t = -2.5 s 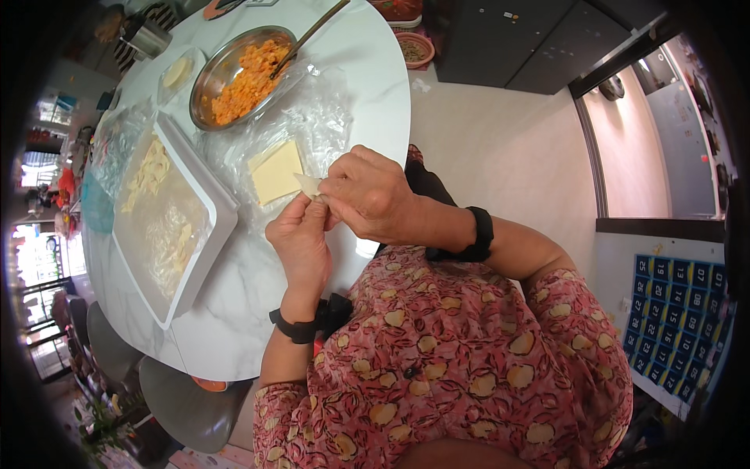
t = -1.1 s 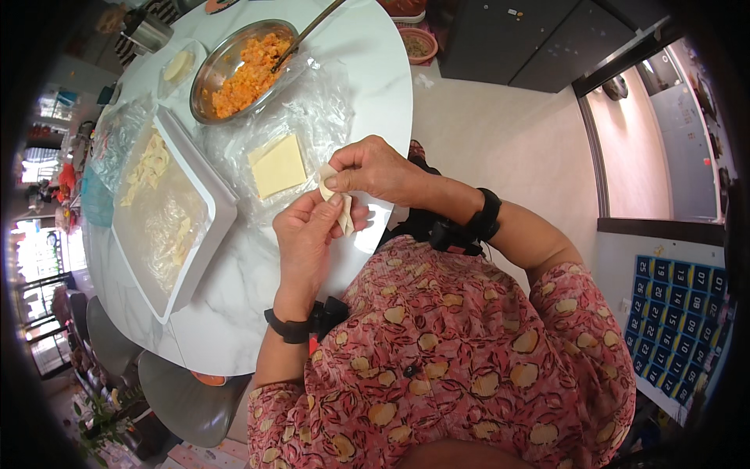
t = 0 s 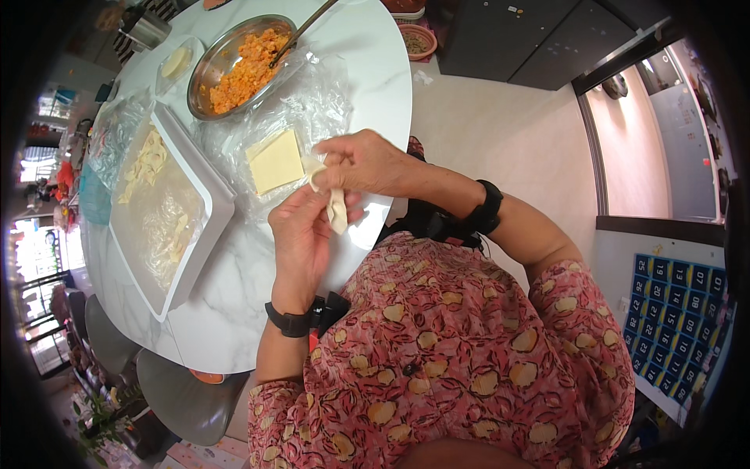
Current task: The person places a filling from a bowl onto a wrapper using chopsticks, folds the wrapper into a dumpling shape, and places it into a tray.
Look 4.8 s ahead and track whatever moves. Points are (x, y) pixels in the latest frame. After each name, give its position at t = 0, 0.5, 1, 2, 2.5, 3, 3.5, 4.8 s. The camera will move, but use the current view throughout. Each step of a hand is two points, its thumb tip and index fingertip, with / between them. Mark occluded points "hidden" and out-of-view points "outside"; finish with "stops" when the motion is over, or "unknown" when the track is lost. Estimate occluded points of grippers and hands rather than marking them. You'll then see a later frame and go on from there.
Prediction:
folded pale dumpling: (333, 202) (311, 178) (318, 181) (298, 185) (324, 186) (306, 181) (69, 245) (140, 190)
left hand: (326, 189)/(341, 182) (302, 182)/(312, 167) (291, 180)/(309, 169) (295, 182)/(294, 170) (301, 181)/(314, 181) (292, 181)/(302, 176) (57, 238)/(65, 228) (137, 185)/(136, 185)
right hand: (321, 186)/(330, 187) (322, 197)/(330, 183) (334, 185)/(338, 186) (326, 193)/(333, 205) (330, 189)/(333, 197) (318, 189)/(311, 194) (345, 168)/(339, 165) (368, 172)/(360, 173)

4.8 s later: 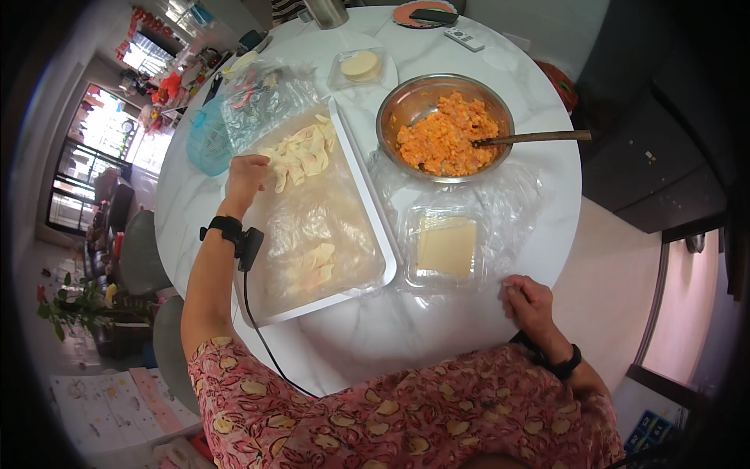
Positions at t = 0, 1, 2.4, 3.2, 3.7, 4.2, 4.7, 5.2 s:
square pale dumpling wrapper: (446, 246) (446, 246) (433, 241) (434, 238) (428, 243) (427, 241) (429, 241) (441, 234)
left hand: (268, 165)/(265, 163) (437, 310)/(438, 297) (439, 294)/(441, 287) stops
right hand: (511, 290)/(503, 285) (468, 257)/(468, 254) (452, 249)/(453, 246) (452, 237)/(452, 239) (448, 254)/(445, 248) (446, 245)/(448, 245) (447, 247)/(445, 247) (452, 227)/(448, 231)

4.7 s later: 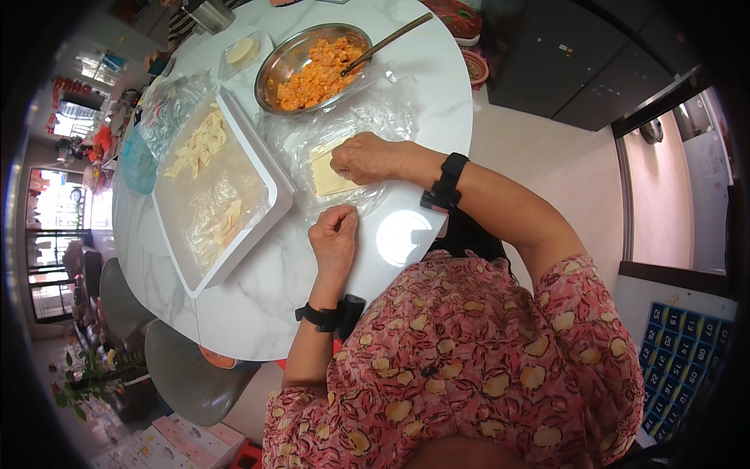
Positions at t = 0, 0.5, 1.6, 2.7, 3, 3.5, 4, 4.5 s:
square pale dumpling wrapper: (329, 172) (337, 161) (389, 227) (362, 119) (363, 120) (363, 123) stops
left hand: (351, 215)/(352, 211) (352, 215)/(352, 210) (378, 224)/(390, 202) (335, 116)/(346, 97) unknown
right hand: (348, 172)/(347, 173) (343, 151)/(342, 157) (408, 66)/(414, 65) (382, 26)/(377, 31) (402, 12)/(396, 19) (412, 24)/(407, 34) (411, 23)/(403, 29) (399, 26)/(395, 37)

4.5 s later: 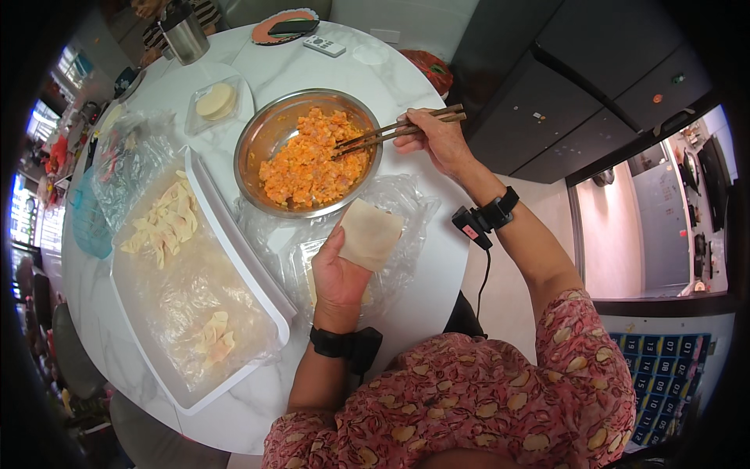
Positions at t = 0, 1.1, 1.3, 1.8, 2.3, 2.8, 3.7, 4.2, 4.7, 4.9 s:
square pale dumpling wrapper: (369, 234) (337, 224) (340, 225) (337, 225) (334, 225) (333, 221) (429, 266) (438, 285) (434, 281) (435, 277)
pair of brown chopsticks: (398, 130) (425, 190) (431, 184) (432, 182) (427, 193) (425, 131) (400, 137) stops
small lump of orange filling: (336, 152) (327, 222) (336, 222) (333, 220) (331, 223) (330, 219) (429, 263) hidden hidden hidden
left hand: (337, 227)/(358, 206) (308, 221)/(326, 193) (318, 222)/(335, 194) (334, 224)/(335, 199) (342, 231)/(334, 201) (298, 221)/(324, 196) (391, 250)/(431, 229) (426, 267)/(441, 242) (431, 275)/(443, 244) (440, 281)/(448, 243)
right hand: (410, 112)/(401, 122) (460, 160)/(443, 168) (474, 152)/(457, 159) (486, 153)/(470, 166) (480, 157)/(463, 171) (455, 111)/(444, 118) (459, 237)/(450, 230) (464, 282)/(461, 282) (457, 303)/(456, 308) (459, 287)/(465, 287)

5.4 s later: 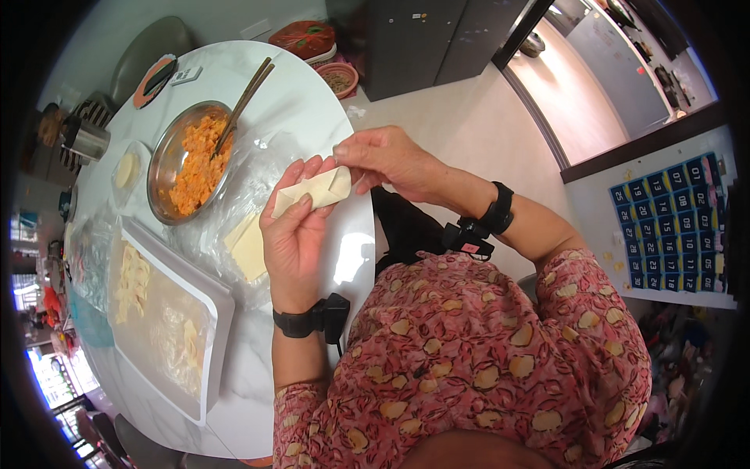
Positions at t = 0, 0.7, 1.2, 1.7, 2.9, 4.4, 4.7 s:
square pale dumpling wrapper: (314, 191) (318, 196) (320, 195) (321, 197) (317, 177) (346, 210) (346, 211)
left hand: (307, 197)/(303, 162) (316, 196)/(315, 174) (319, 198)/(319, 178) (320, 198)/(323, 179) (314, 193)/(325, 181) (331, 195)/(347, 191) (332, 197)/(347, 195)
right hand: (339, 162)/(339, 158) (348, 187)/(342, 184) (347, 197)/(350, 184) (356, 199)/(355, 190) (349, 211)/(355, 201) (330, 191)/(328, 186) (333, 192)/(331, 189)

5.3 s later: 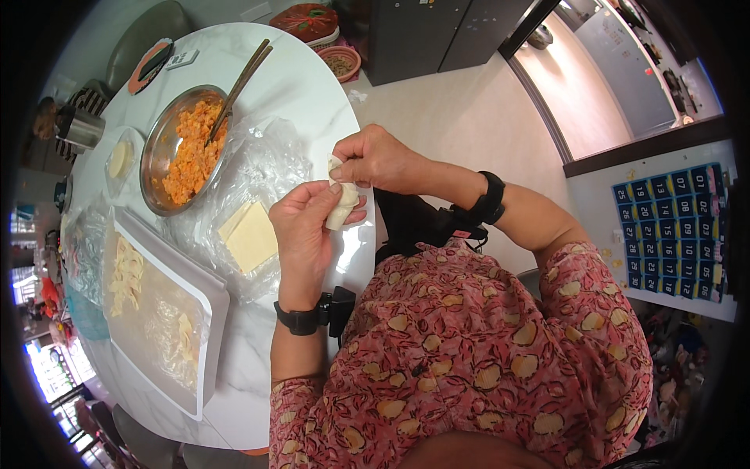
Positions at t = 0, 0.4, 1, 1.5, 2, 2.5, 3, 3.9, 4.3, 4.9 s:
square pale dumpling wrapper: (343, 197) (341, 194) (337, 187) (333, 191) (340, 190) (337, 187) (335, 192) (325, 194) (301, 231) (93, 344)
left hand: (332, 186)/(342, 187) (334, 185)/(341, 182) (334, 190)/(335, 179) (325, 183)/(336, 180) (325, 186)/(342, 181) (341, 190)/(345, 183) (326, 190)/(344, 183) (307, 201)/(325, 195) (290, 229)/(306, 227) (84, 340)/(90, 333)
right hand: (335, 177)/(342, 182) (335, 176)/(345, 178) (335, 153)/(334, 156) (334, 141)/(334, 147) (338, 171)/(345, 177) (332, 170)/(344, 182) (328, 173)/(344, 180) (321, 178)/(323, 181) (293, 217)/(304, 219) (318, 220)/(315, 226)

